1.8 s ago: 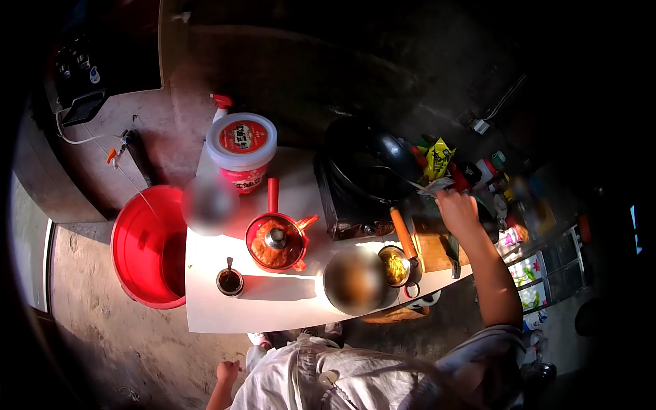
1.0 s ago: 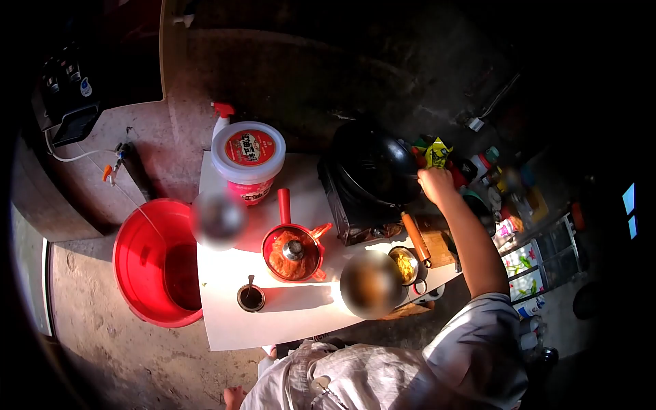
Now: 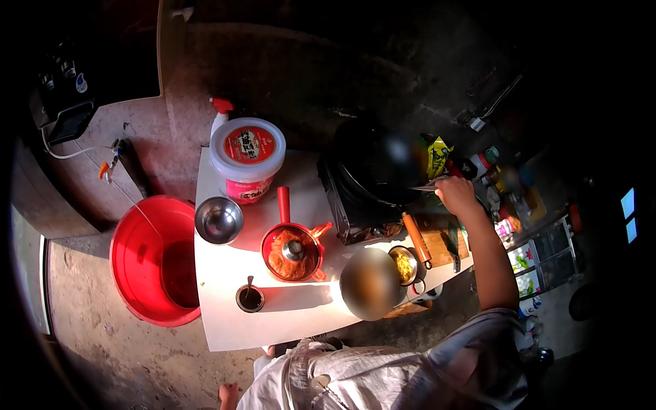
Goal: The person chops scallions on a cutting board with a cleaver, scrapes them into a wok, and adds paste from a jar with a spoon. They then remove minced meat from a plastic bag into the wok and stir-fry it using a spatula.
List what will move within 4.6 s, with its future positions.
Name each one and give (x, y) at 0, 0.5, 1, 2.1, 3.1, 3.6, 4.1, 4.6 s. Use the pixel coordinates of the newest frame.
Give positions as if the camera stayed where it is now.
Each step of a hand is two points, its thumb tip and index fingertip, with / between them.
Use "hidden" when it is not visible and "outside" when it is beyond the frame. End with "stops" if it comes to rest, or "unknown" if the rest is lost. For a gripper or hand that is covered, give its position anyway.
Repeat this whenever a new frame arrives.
long-handled metal spatula: (420, 188) (398, 167) (422, 182) (441, 233) (389, 314) (375, 296) stops
glass pot lid with knob: (292, 250) (292, 250) (292, 250) (292, 250) (292, 250) (292, 250) (290, 250) (247, 229)
left hand: (236, 384)/(239, 389) (231, 387)/(229, 393) (237, 380)/(240, 387) outside outside (311, 344)/(305, 345) (300, 250)/(297, 244) (238, 226)/(237, 211)
right hand: (439, 191)/(441, 188) (409, 174)/(412, 173) (432, 190)/(437, 189) (458, 261)/(454, 268) (401, 323)/(400, 332) (418, 322)/(418, 315) (354, 353)/(373, 339) (322, 331)/(340, 317)

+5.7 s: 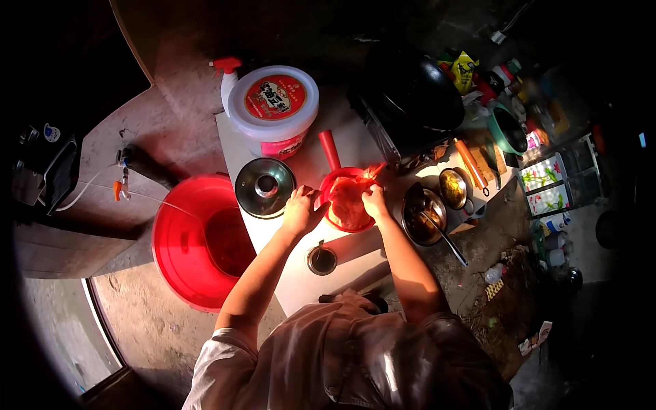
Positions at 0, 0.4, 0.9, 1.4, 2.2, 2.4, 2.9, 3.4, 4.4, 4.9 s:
red plastic bag: (350, 201) (353, 199) (351, 199) (365, 186) (399, 251) (416, 263) (440, 284) (434, 283) (407, 289) (404, 287)
lump of minced meat: hidden hidden hidden hidden hidden hidden (435, 282) (432, 280) (419, 287) (424, 285)
left hand: (326, 205)/(320, 194) (333, 212)/(328, 201) (323, 205)/(322, 197) (319, 194)/(320, 197) (352, 223)/(395, 214) (363, 232)/(406, 222) (406, 272)/(423, 258) (402, 276)/(417, 259) (392, 281)/(414, 273) (383, 277)/(410, 270)
right hand: (362, 189)/(365, 190) (364, 182)/(369, 176) (365, 187)/(365, 187) (389, 173)/(384, 176) (421, 247)/(408, 237) (450, 258)/(435, 245) (479, 265)/(472, 256) (471, 262)/(464, 254) (427, 241)/(410, 236) (421, 246)/(402, 242)

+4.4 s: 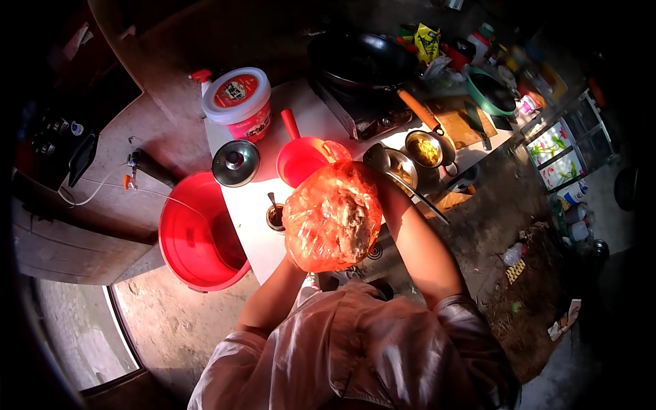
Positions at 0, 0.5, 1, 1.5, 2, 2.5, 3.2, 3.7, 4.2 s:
red plastic bag: (328, 216) (324, 214) (314, 198) (275, 160) (258, 143) (254, 130) (284, 108) (316, 72) (299, 50)
lump of minced meat: (346, 217) (350, 215) (343, 193) (290, 119) (276, 112) (275, 104) (298, 85) (331, 54) (315, 31)
left hand: (306, 205)/(331, 198) (299, 202)/(324, 194) (287, 186)/(312, 178) (252, 148)/(290, 129) (242, 153)/(279, 120) (239, 146)/(282, 115) (275, 108)/(308, 95) (301, 82)/(328, 73) unknown
right hand: (345, 167)/(330, 167) (337, 172)/(320, 171) (344, 164)/(328, 158) (297, 147)/(306, 140) (262, 168)/(260, 159) (258, 168)/(263, 152) (282, 151)/(282, 143) (325, 97)/(327, 88) (309, 60)/(310, 56)

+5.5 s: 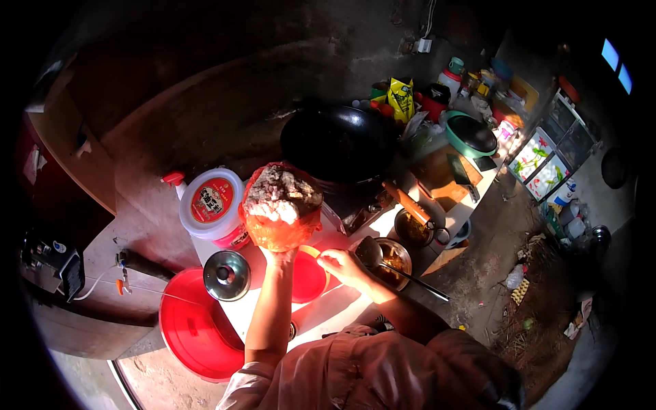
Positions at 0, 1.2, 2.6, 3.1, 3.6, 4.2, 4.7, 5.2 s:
red plastic bag: (280, 221) (297, 197) (303, 164) (298, 144) (310, 141) (306, 142) (311, 124) (337, 131)
lump of minced meat: (281, 193) (335, 150) (323, 127) (342, 113) (351, 107) (362, 127) (362, 127) hidden
left hand: (254, 211)/(271, 191) (266, 188)/(286, 169) (273, 163)/(292, 147) (284, 141)/(304, 130) (294, 143)/(310, 134) (302, 143)/(315, 136) (326, 118)/(328, 121) (333, 113)/(325, 103)
right hand: (319, 259)/(320, 258) (371, 213)/(381, 200) (353, 178)/(353, 176) (312, 169)/(316, 172) (312, 165)/(313, 164) (304, 163)/(307, 164) (324, 131)/(320, 144) (380, 140)/(375, 146)

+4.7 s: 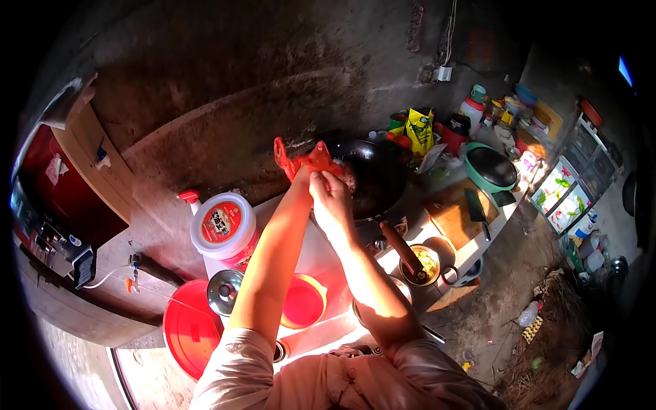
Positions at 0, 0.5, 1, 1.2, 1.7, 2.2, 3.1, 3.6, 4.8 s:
long-handled metal spatula: (433, 334) (433, 334) (433, 334) (433, 334) (433, 334) (433, 334) (390, 307) (377, 304) (403, 193)
red plastic bag: (310, 162) (341, 167) (342, 168) (340, 175) (332, 167) hidden hidden hidden (303, 159)
left hand: (328, 154)/(333, 157) (342, 147)/(336, 136) (332, 152)/(330, 154) (335, 156)/(343, 161) unknown
right hand: (314, 173)/(311, 185) (378, 181)/(373, 187) (384, 176)/(374, 177) (386, 169)/(378, 171) (283, 211)/(291, 186) (359, 272)/(359, 263) (421, 341)/(428, 338) (425, 342)/(428, 344) (419, 274)/(424, 263)

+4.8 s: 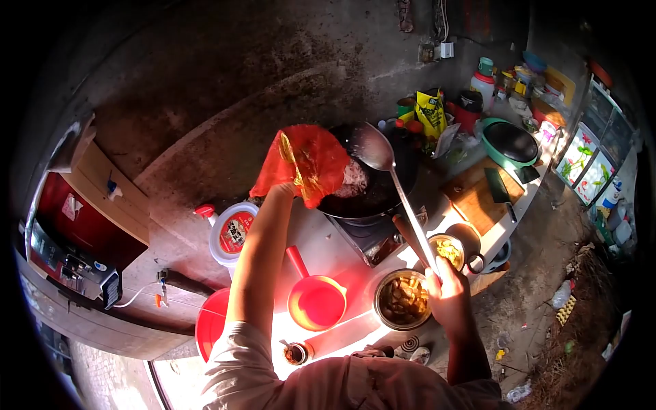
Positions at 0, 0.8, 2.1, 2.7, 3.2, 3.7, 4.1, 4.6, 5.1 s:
long-handled metal spatula: (399, 189) (428, 196) (415, 188) (395, 205) (398, 203) (358, 208) (358, 208) (358, 208) hidden
red plastic bag: (303, 162) (323, 174) (305, 173) (198, 386) outside outside outside outside outside
left hand: (302, 146)/(301, 142) (340, 166)/(341, 159) (316, 177)/(317, 157) (188, 379)/(191, 371) outside outside outside outside outside
right hand: (429, 273)/(434, 260) (446, 267)/(447, 259) (434, 247)/(433, 244) (422, 213)/(427, 219) (424, 209)/(427, 214) (327, 252)/(332, 248) (323, 242)/(322, 239) (292, 231)/(292, 232) (287, 222)/(285, 219)

